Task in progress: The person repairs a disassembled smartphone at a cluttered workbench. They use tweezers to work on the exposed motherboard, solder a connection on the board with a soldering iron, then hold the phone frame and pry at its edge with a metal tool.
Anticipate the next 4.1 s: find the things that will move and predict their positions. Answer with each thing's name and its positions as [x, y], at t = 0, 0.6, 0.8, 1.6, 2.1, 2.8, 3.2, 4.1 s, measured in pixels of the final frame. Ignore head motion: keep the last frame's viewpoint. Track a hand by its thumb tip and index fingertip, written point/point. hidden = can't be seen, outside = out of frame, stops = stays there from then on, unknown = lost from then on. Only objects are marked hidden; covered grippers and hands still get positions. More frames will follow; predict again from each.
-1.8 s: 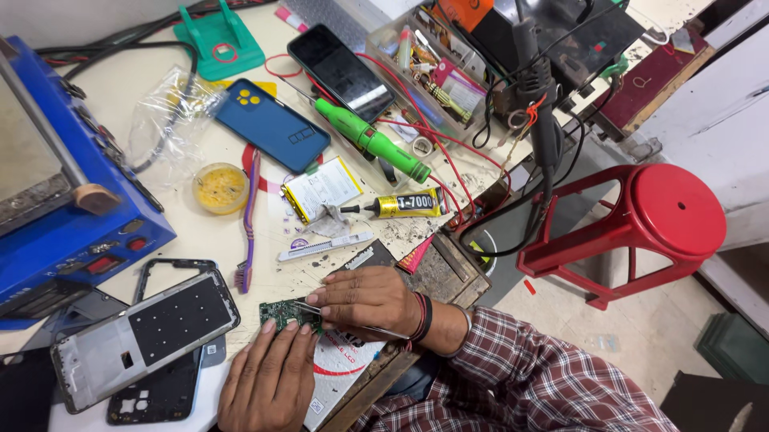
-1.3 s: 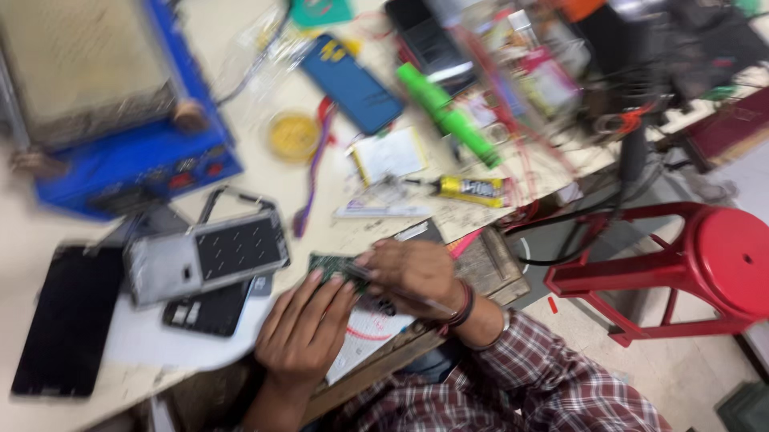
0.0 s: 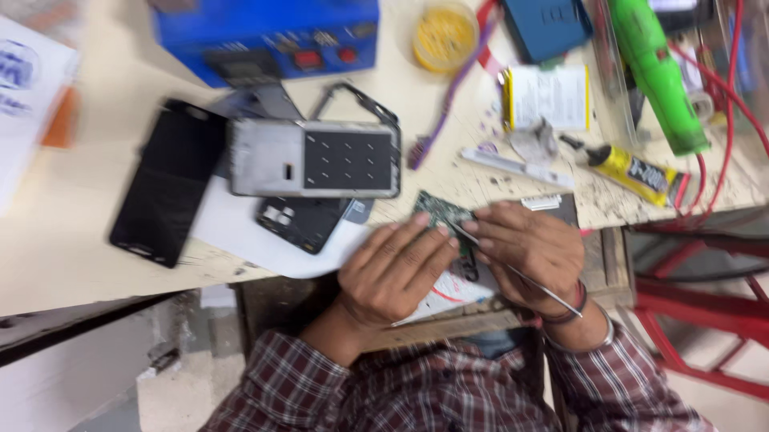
metal tweezers: [514, 270] [506, 231] [505, 218] [515, 256] [506, 266] [517, 265] [511, 266] [502, 269]
left hand: [444, 253]/[451, 242] [457, 237]/[455, 224] [455, 233]/[451, 222] [444, 238]/[450, 226] [443, 239]/[449, 230] stops
right hand: [476, 240]/[486, 241] [485, 214]/[488, 213] [489, 206]/[492, 202] [478, 220]/[484, 224] [474, 230]/[483, 232] [476, 233]/[488, 235] [473, 233]/[484, 235] [468, 236]/[480, 235]

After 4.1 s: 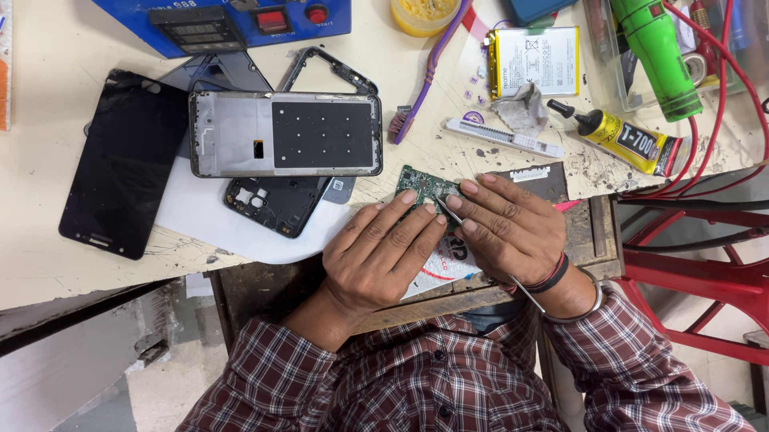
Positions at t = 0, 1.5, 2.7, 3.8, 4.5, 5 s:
metal tweezers: [490, 254] [499, 246] [485, 250] [498, 220] [501, 211] [506, 203]
right hand: [455, 221]/[467, 220] [457, 221]/[471, 215] [462, 214]/[464, 214] [450, 201]/[463, 192] [457, 195]/[468, 183] [456, 192]/[463, 181]

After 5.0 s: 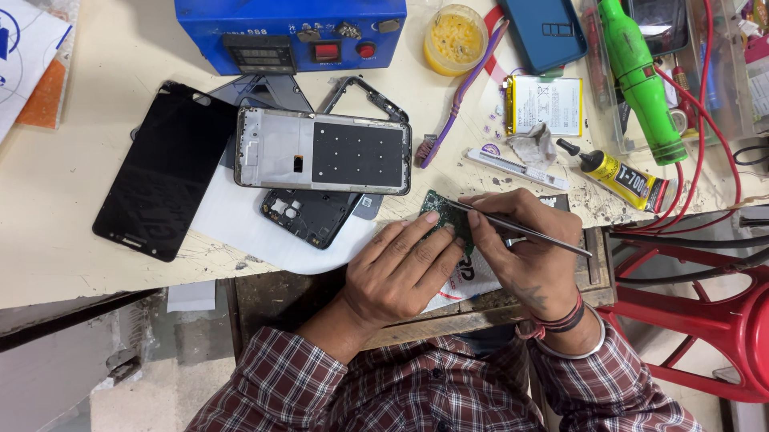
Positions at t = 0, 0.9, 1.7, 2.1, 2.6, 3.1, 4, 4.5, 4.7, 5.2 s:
metal tweezers: [517, 228] [489, 272] [489, 254] [513, 246] [513, 244] [520, 227] [496, 260] [514, 239] [511, 239] [520, 236]
right hand: [472, 216]/[478, 206] [469, 239]/[460, 219] [479, 230]/[470, 206] [474, 223]/[478, 215] [470, 223]/[477, 218] [474, 215]/[479, 207] [468, 225]/[468, 217] [475, 214]/[481, 211] [469, 221]/[476, 214] [470, 220]/[479, 213]

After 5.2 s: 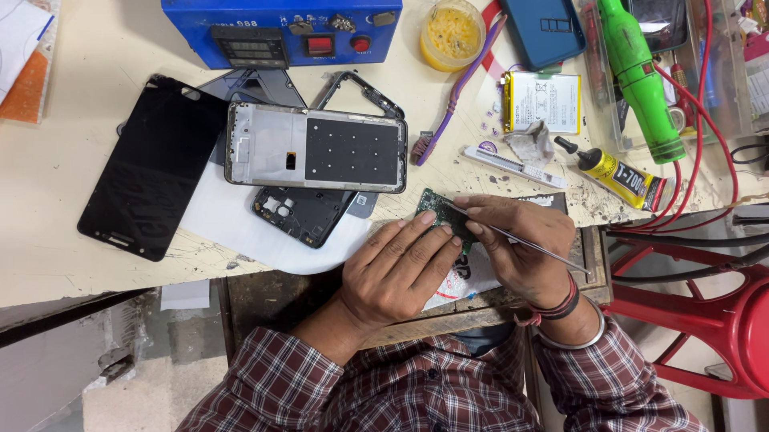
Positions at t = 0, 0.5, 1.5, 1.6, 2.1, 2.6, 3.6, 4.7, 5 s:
metal tweezers: [515, 236] [516, 236] [503, 249] [501, 252] [495, 265] [502, 258] stops

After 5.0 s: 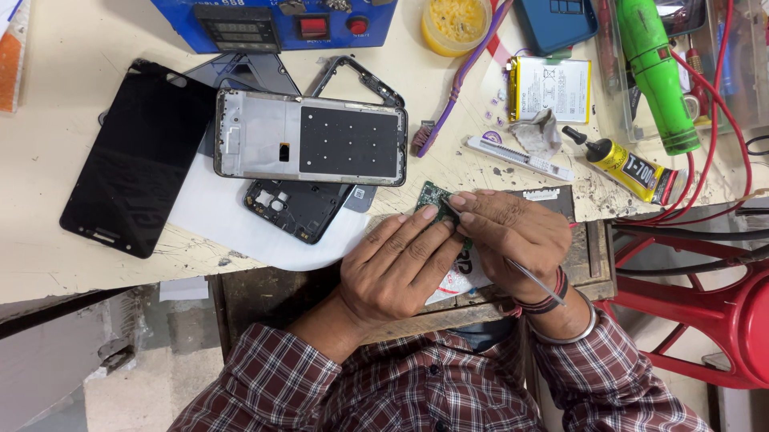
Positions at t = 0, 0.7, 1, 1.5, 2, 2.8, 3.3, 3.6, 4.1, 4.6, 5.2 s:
metal tweezers: [502, 254] [505, 256] [504, 256] [496, 256] [498, 252] [488, 255] [540, 252] [623, 118] outside outside outside
left hand: [448, 246]/[454, 234] [448, 247]/[452, 235] [448, 245]/[452, 234] [447, 247]/[449, 236] [445, 242]/[447, 238] [428, 242]/[441, 233] [428, 241]/[443, 232] [439, 239]/[448, 232] [436, 236]/[451, 231] [440, 237]/[453, 230] [444, 238]/[455, 231]
right hand: [467, 214]/[466, 215] [468, 216]/[466, 215] [470, 215]/[466, 214] [462, 220]/[460, 210] [459, 218]/[463, 216] [460, 235]/[456, 214] [495, 223]/[482, 208] [647, 164]/[629, 140] outside outside outside

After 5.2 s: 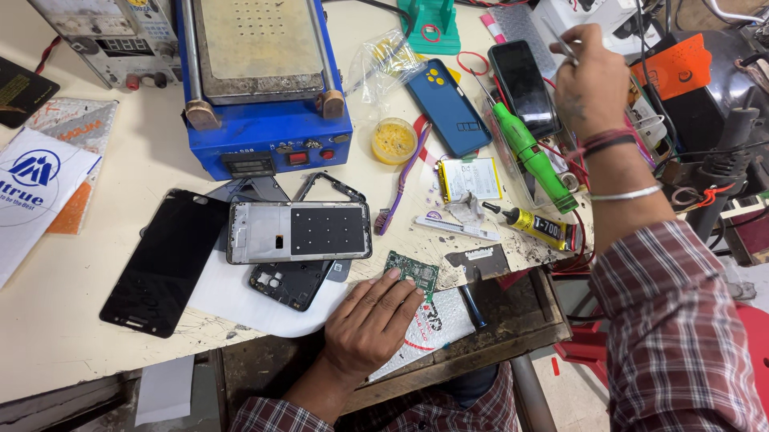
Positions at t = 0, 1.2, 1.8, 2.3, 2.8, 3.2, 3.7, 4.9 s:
metal tweezers: [560, 42] [476, 264] [467, 273] [465, 272] [466, 276] stops
right hand: [571, 56]/[567, 34] [430, 274]/[427, 261] [419, 273]/[423, 263] stops

